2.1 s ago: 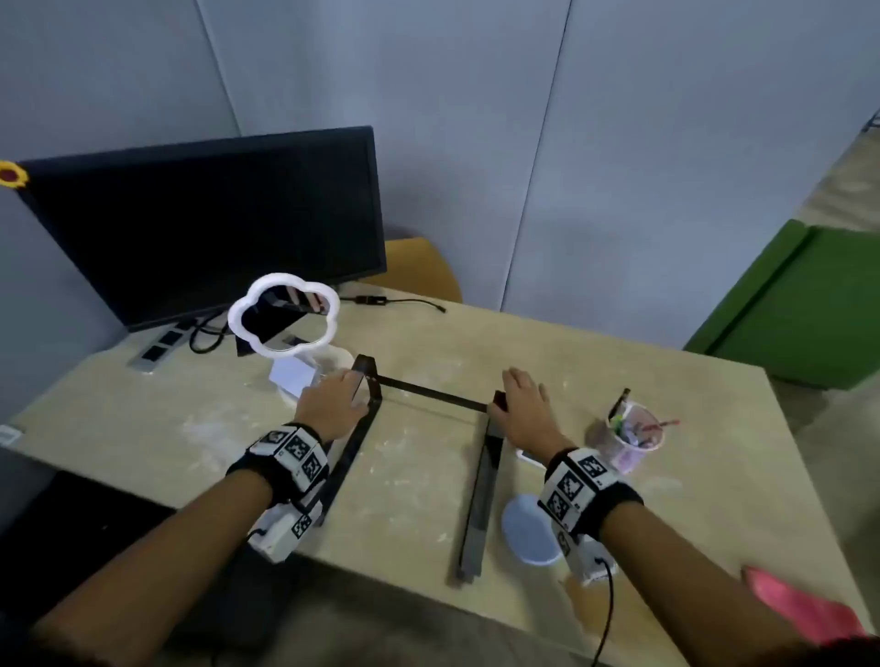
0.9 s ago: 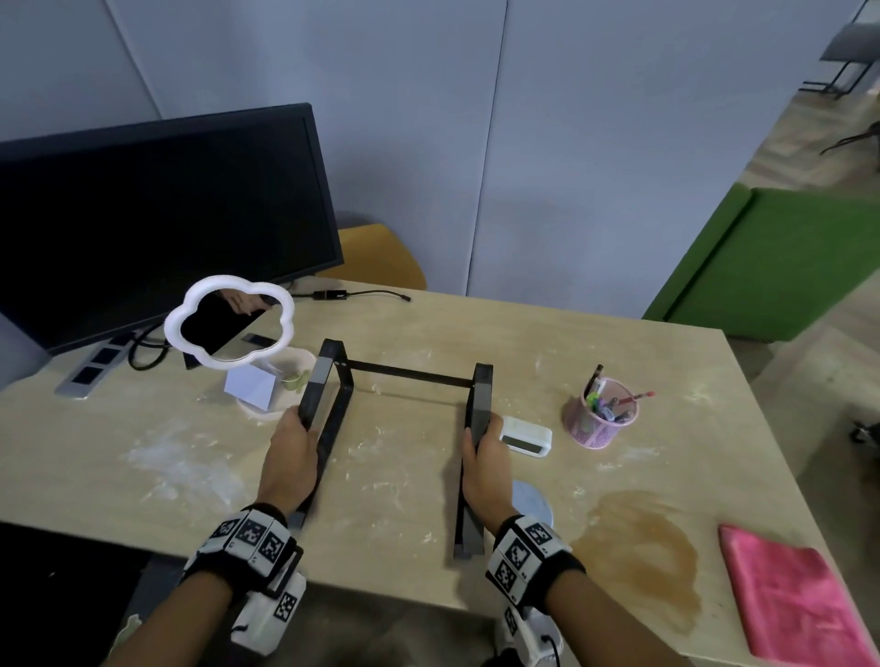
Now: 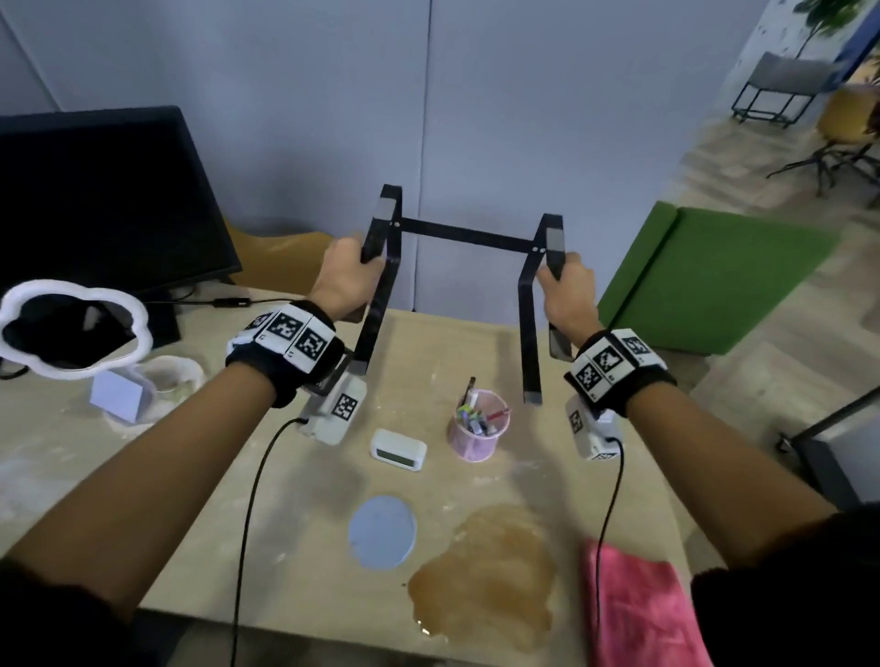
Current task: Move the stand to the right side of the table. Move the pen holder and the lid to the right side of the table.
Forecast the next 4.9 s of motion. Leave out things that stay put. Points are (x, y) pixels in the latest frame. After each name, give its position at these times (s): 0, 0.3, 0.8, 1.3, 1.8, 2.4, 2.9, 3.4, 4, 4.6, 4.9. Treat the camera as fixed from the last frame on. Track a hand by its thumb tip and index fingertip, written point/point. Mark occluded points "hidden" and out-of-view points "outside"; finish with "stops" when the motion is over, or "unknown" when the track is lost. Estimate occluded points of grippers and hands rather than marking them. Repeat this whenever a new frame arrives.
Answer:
black metal laptop stand: (466, 235) (561, 262) (619, 307) (585, 328) (578, 330) stops
pink mesh pen holder with pens: (477, 425) (477, 425) (477, 425) (477, 425) (477, 425) (477, 425) (484, 420) (506, 451) (636, 463) (631, 472) (631, 472)
left hand: (379, 259)/(380, 264) (482, 280)/(484, 253) (550, 320)/(555, 303) (524, 347)/(530, 333) (522, 356)/(518, 345) (420, 495)/(397, 427) (414, 566)/(393, 505) (410, 542)/(393, 495) (404, 561)/(394, 501) (410, 523)/(394, 492) (389, 470)/(388, 430)
right hand: (546, 266)/(555, 272) (651, 289)/(665, 299) (705, 337)/(717, 347) (658, 362)/(670, 365) (643, 368)/(659, 375) (505, 457)/(538, 421) (451, 426)/(492, 414) (478, 468)/(517, 442) (599, 465)/(638, 450) (585, 500)/(641, 520) (527, 499)/(535, 473)

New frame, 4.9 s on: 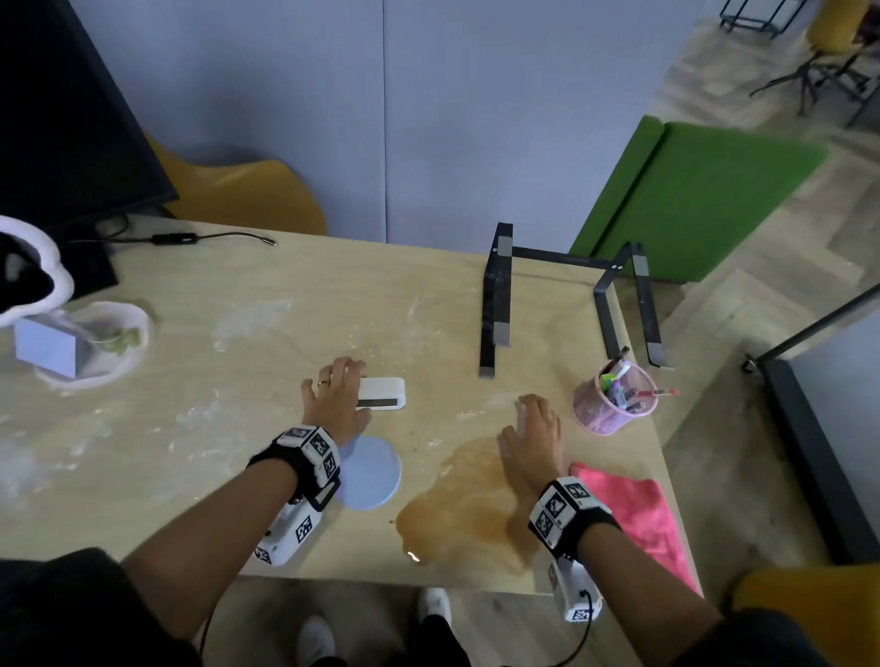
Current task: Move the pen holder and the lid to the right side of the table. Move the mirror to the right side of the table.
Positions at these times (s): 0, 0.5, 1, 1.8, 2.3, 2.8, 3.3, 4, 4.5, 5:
small white digital clock: (380, 393) (428, 389) (523, 371) (548, 336) (560, 329) stops
round light blue lid: (366, 473) (366, 473) (366, 473) (366, 473) (366, 473) (359, 472) (495, 395) (538, 353) stops
left hand: (366, 410)/(362, 369) (421, 391)/(415, 374) (429, 407)/(427, 381) (396, 423)/(388, 379) (349, 432)/(353, 413) (322, 446)/(325, 427) (382, 422)/(378, 384) (400, 414)/(393, 383) (373, 404)/(370, 377) (128, 400)/(114, 377)
right hand: (512, 429)/(519, 404) (437, 408)/(445, 365) (528, 382)/(534, 372) (545, 355)/(568, 333) (396, 454)/(404, 413) (358, 512)/(369, 432) (477, 422)/(509, 380) (523, 369)/(549, 351) (495, 379)/(507, 368) (278, 389)/(288, 363)

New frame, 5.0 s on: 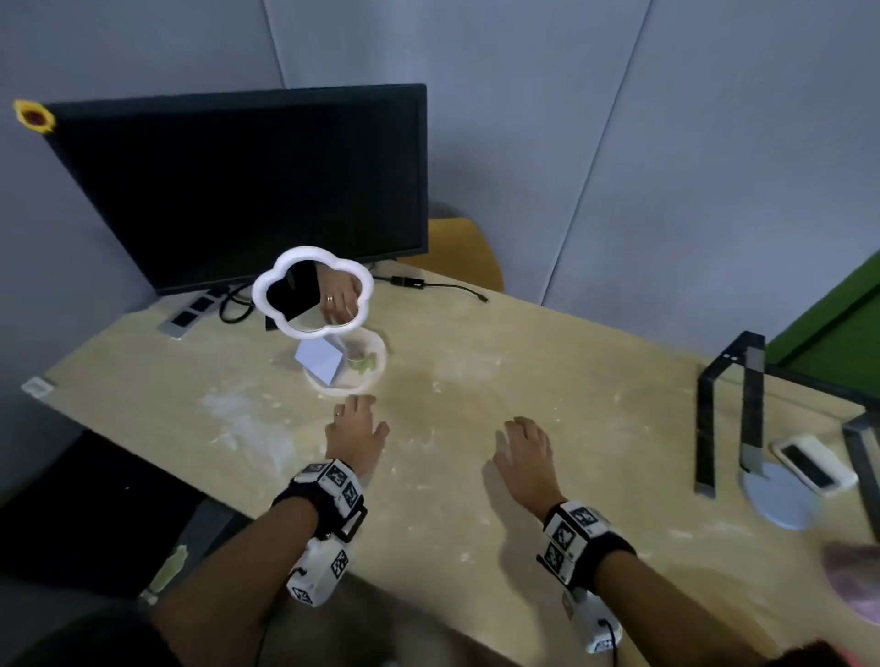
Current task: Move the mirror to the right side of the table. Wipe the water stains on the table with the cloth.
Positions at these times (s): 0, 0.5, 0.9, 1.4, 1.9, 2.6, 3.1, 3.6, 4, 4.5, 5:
white flower-shaped mirror with tray base: (319, 314) (319, 314) (321, 311) (364, 294) (599, 289) (675, 320) (673, 327) stops
left hand: (383, 422)/(373, 398) (311, 398)/(294, 373) (325, 444)/(307, 401) (321, 437)/(306, 405) (424, 418)/(411, 381) (504, 435)/(490, 391) (504, 437)/(489, 392) (495, 439)/(506, 417) (511, 479)/(490, 504) (558, 658)/(557, 583) (581, 658)/(557, 600)
right hand: (498, 448)/(507, 423) (355, 375)/(370, 343) (333, 348)/(333, 337) (382, 286)/(374, 304) (589, 279)/(583, 278) (643, 320)/(640, 332) (626, 358)/(642, 359) (660, 385)/(683, 369) (666, 451)/(665, 488) outside outside

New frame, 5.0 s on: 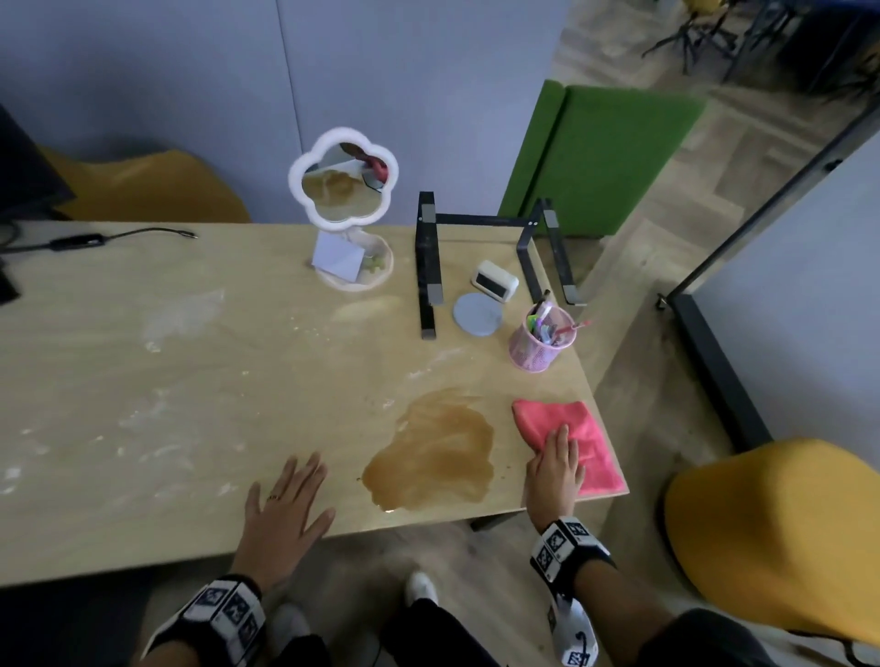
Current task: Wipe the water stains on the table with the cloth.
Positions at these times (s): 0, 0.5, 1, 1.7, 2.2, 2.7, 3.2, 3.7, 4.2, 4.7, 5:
pink cleaning cloth: (569, 443) (578, 448) (540, 389) (466, 391) (461, 411) (479, 453) (418, 476) (410, 434) (447, 379) (469, 387) (451, 370)
left hand: (333, 505)/(326, 475) (317, 516)/(326, 465) (331, 465)/(331, 422) (339, 471)/(330, 425) (337, 471)/(331, 424) (341, 474)/(332, 427) (338, 468)/(334, 427) (331, 458)/(332, 422) (327, 448)/(324, 410) stops
right hand: (540, 459)/(555, 435) (584, 436)/(599, 437) (544, 406)/(562, 385) (444, 374)/(457, 358) (444, 420)/(443, 393) (450, 446)/(461, 416) (385, 457)/(416, 429) (379, 404)/(412, 392) (468, 374)/(451, 368) (456, 367)/(469, 350) (432, 359)/(441, 339)

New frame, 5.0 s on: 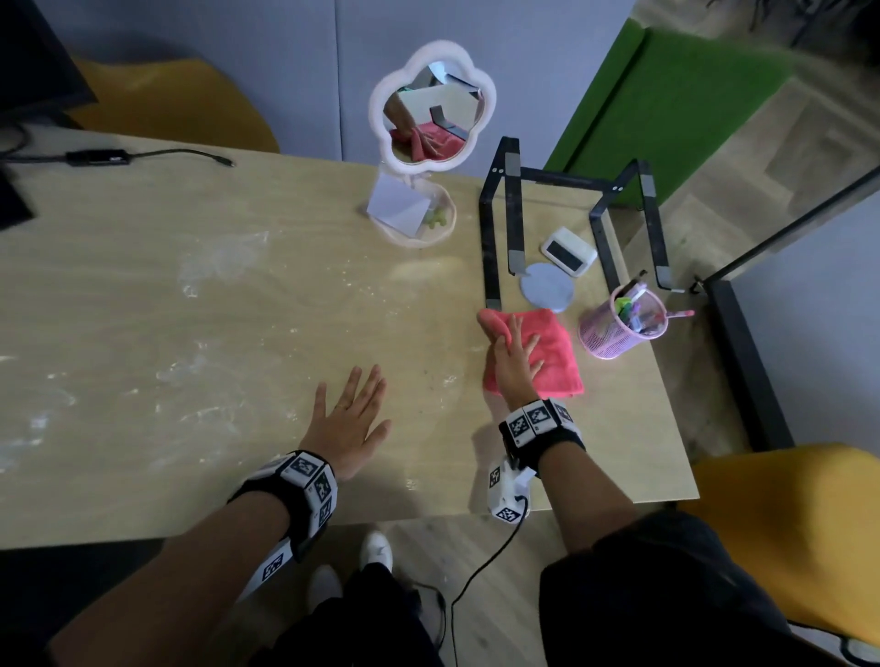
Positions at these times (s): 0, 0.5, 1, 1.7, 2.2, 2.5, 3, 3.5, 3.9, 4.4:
pink cleaning cloth: (533, 352) (470, 370) (471, 416) (456, 358) (443, 420) (428, 460) (521, 429) (496, 407) (500, 392) (459, 349)
left hand: (389, 421)/(382, 377) (387, 421)/(384, 379) (385, 415)/(382, 376) (381, 412)/(382, 373) (380, 407)/(382, 374) (376, 401)/(380, 372) (380, 403)/(381, 373) (382, 407)/(382, 373) (379, 397)/(374, 363) (277, 353)/(256, 309)
right hand: (502, 335)/(511, 313) (434, 381)/(428, 353) (477, 401)/(461, 408) (423, 374)/(416, 346) (410, 450)/(401, 414) (438, 444)/(420, 437) (551, 414)/(537, 403) (466, 428)/(512, 386) (494, 417)/(518, 380) (440, 357)/(472, 328)

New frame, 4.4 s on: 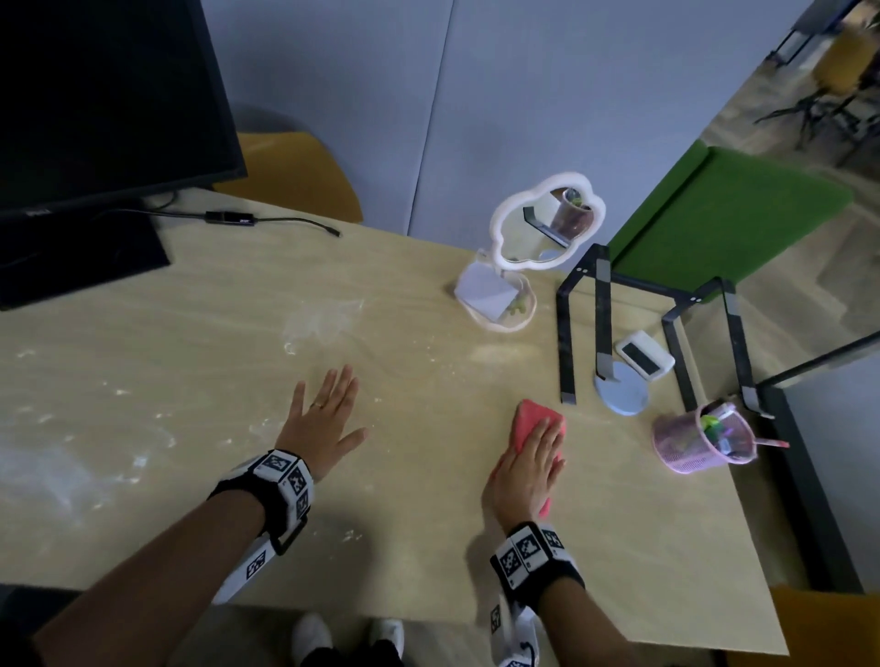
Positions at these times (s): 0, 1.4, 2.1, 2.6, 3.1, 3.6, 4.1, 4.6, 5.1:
pink cleaning cloth: (536, 443) (466, 374) (452, 348) (389, 291) (422, 286) (362, 279) (333, 313) (349, 286) (296, 337)
left hand: (370, 426)/(351, 376) (361, 420)/(347, 390) (362, 418)/(351, 396) (364, 424)/(354, 388) (363, 423)/(353, 392) (363, 417)/(354, 380) (361, 422)/(352, 394) (246, 393)/(226, 366) (244, 389)/(226, 359)
right hand: (516, 448)/(551, 423) (477, 371)/(461, 354) (430, 360)/(462, 328) (382, 304)/(383, 267) (421, 265)/(405, 265) (358, 290)/(353, 260) (342, 294)/(325, 286) (340, 282)/(337, 274) (297, 355)/(268, 336)

